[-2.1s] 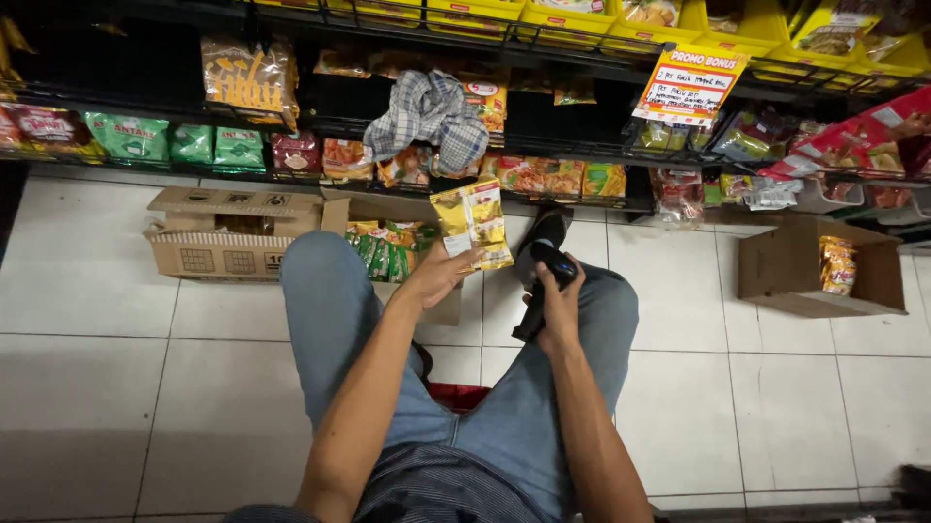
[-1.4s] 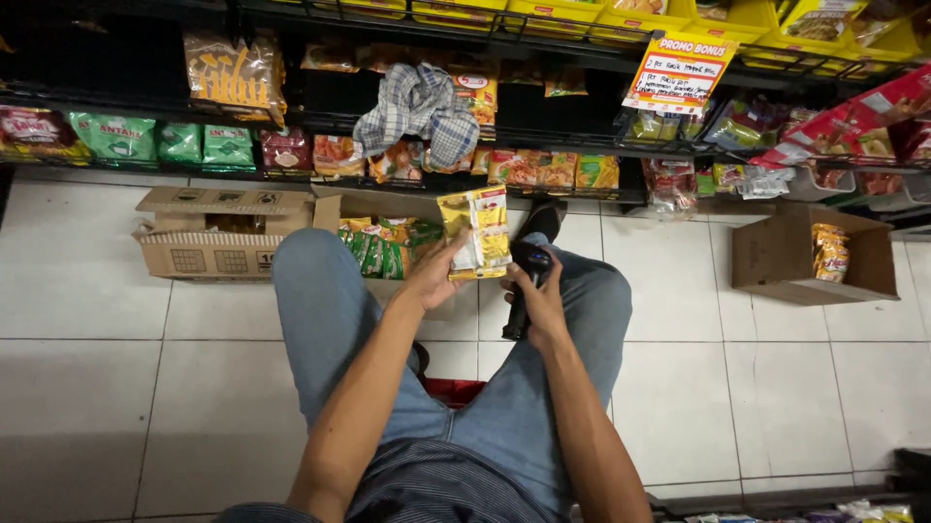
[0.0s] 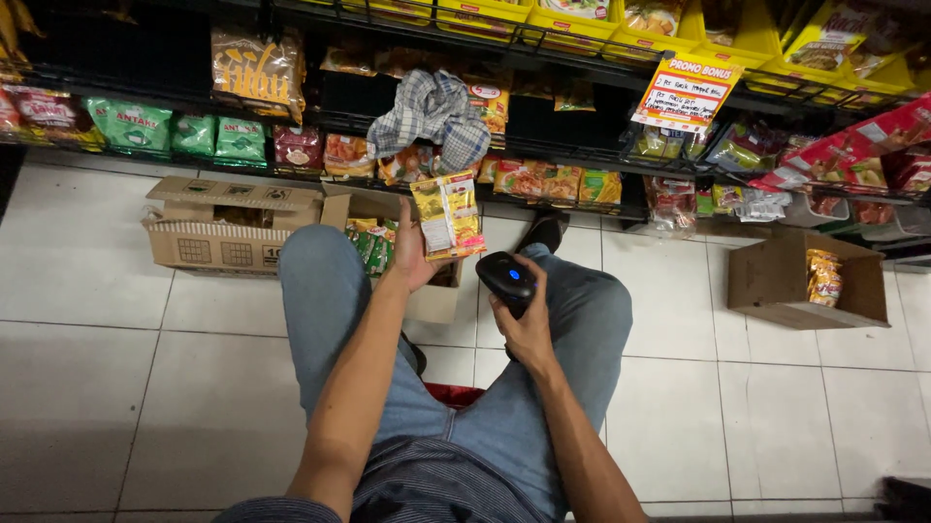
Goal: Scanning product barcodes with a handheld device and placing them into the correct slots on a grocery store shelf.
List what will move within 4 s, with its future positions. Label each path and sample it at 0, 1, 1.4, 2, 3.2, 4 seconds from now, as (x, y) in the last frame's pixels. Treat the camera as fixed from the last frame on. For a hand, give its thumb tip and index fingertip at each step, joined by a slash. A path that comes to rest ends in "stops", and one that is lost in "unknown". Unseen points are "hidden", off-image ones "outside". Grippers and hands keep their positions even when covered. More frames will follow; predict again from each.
black handheld barcode scanner: (508, 283) (508, 284) (503, 285) (508, 284) (542, 276) (550, 271)
gold rendang seasoning packet bundle: (448, 216) (447, 217) (447, 217) (447, 218) (489, 257) (513, 289)
left hand: (397, 198)/(455, 205) (398, 198)/(453, 204) (399, 197)/(453, 204) (400, 198)/(454, 204) (478, 251)/(485, 246) (514, 284)/(516, 277)
right hand: (493, 295)/(516, 259) (495, 297)/(520, 259) (492, 298)/(516, 259) (492, 296)/(519, 257) (519, 279)/(553, 251) (525, 274)/(571, 250)

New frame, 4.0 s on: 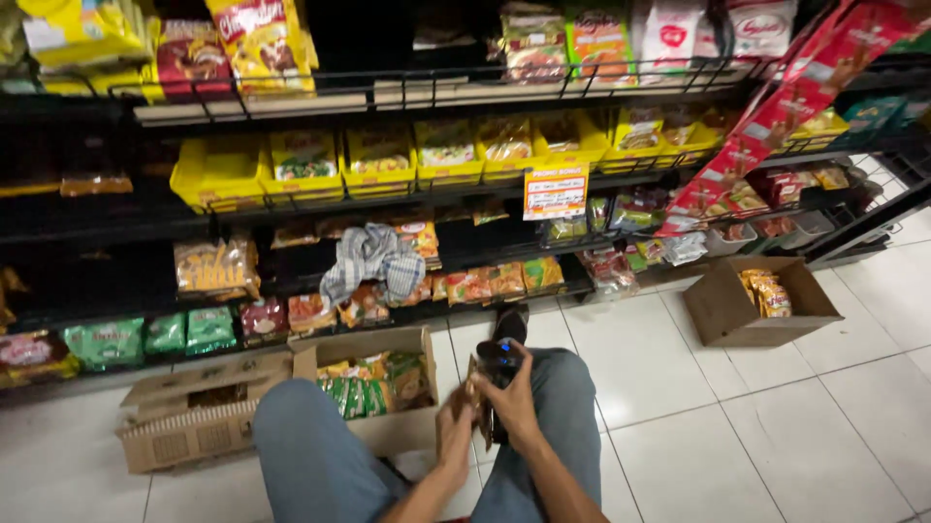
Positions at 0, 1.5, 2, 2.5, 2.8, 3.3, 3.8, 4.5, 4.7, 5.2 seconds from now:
black handheld barcode scanner: (498, 369) (476, 356) (472, 361) (468, 365) (465, 368) (467, 368) (471, 363) (473, 361) (474, 362) (477, 354)
gold rendang seasoning packet bundle: (474, 395) (539, 13) (532, 40) (529, 51) (528, 56) (537, 50) (537, 50) (532, 51) (535, 53) (536, 37)
left hand: (471, 390)/(474, 382) (540, 37)/(534, 14) (525, 73)/(511, 28) (519, 80)/(500, 41) (520, 73)/(490, 70) (524, 33)/(492, 4) (515, 7)/(491, 5) (508, 1)/(492, 30) (517, 21)/(500, 52) (486, 141)/(474, 100)
right hand: (476, 378)/(510, 344) (482, 353)/(461, 352) unknown

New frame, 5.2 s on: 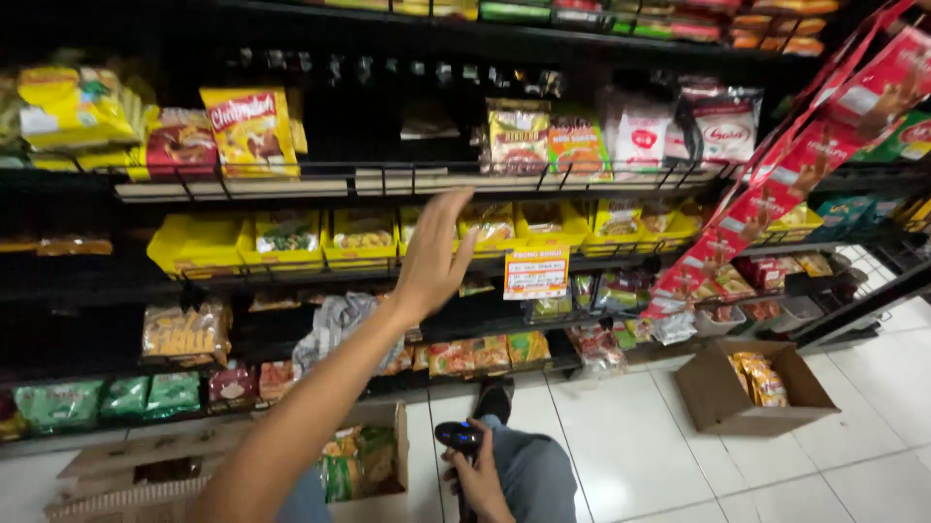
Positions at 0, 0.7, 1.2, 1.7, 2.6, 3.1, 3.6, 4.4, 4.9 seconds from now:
black handheld barcode scanner: (458, 439) (442, 462) (441, 461) (438, 463) (449, 461) (460, 450) (428, 456) (443, 457) (419, 471)
green and orange seasoning packet bundle: hidden hidden hidden (344, 460) (395, 456) (409, 439) (399, 454) (366, 442) (350, 427)
left hand: (466, 233)/(455, 193) (343, 484)/(332, 489) (355, 482)/(343, 489) (349, 473)/(351, 471) (361, 452)/(358, 446) (411, 468)/(413, 456) (380, 455)/(415, 458) (374, 457)/(385, 437) (363, 442)/(362, 426)
right hand: (452, 457)/(470, 428) (434, 474)/(446, 443) (430, 469)/(444, 439) (428, 472)/(442, 441) (449, 452)/(452, 444) (435, 462)/(465, 426) (414, 482)/(449, 428) (425, 472)/(454, 429) (420, 492)/(434, 441)

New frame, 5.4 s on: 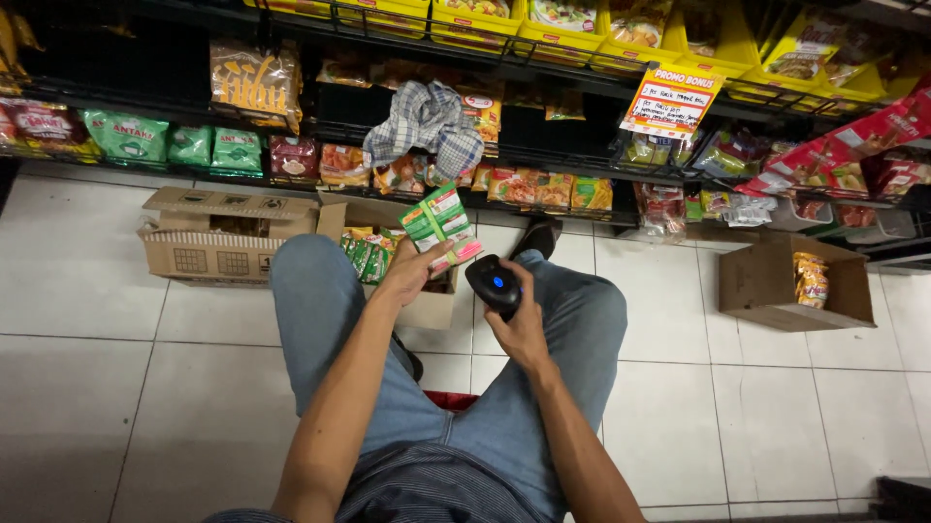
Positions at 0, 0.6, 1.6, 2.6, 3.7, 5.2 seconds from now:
black handheld barcode scanner: (495, 286) (495, 287) (497, 288) (549, 271) hidden hidden
green and orange seasoning packet bundle: (441, 230) (440, 230) (439, 233) (490, 285) outside outside
left hand: (450, 243)/(451, 232) (450, 245)/(448, 232) (449, 246)/(449, 235) (464, 258)/(481, 272) outside outside
right hand: (488, 307)/(505, 262) (489, 305)/(507, 261) (489, 305)/(508, 263) (525, 279)/(552, 250) unknown

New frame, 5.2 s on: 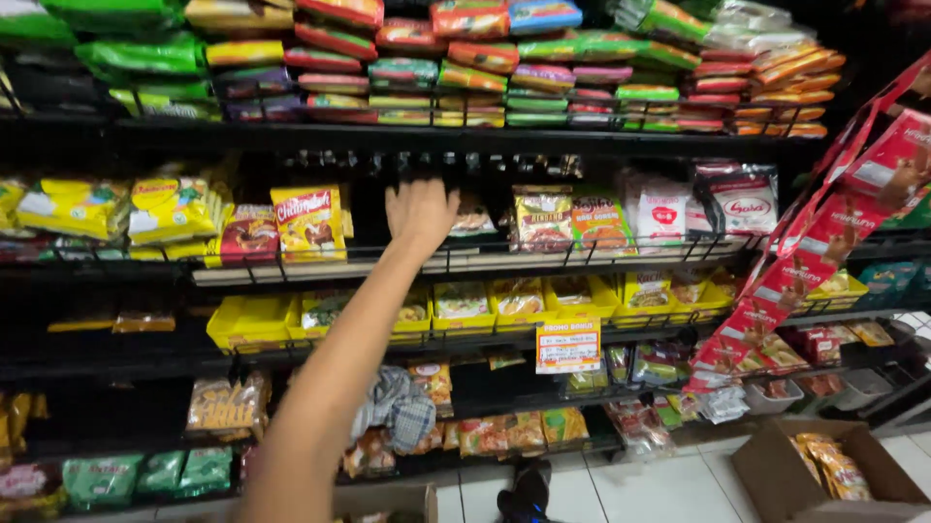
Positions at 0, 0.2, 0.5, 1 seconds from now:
left hand: (455, 208)/(434, 206) (443, 261)/(433, 233) (352, 442)/(348, 435) outside

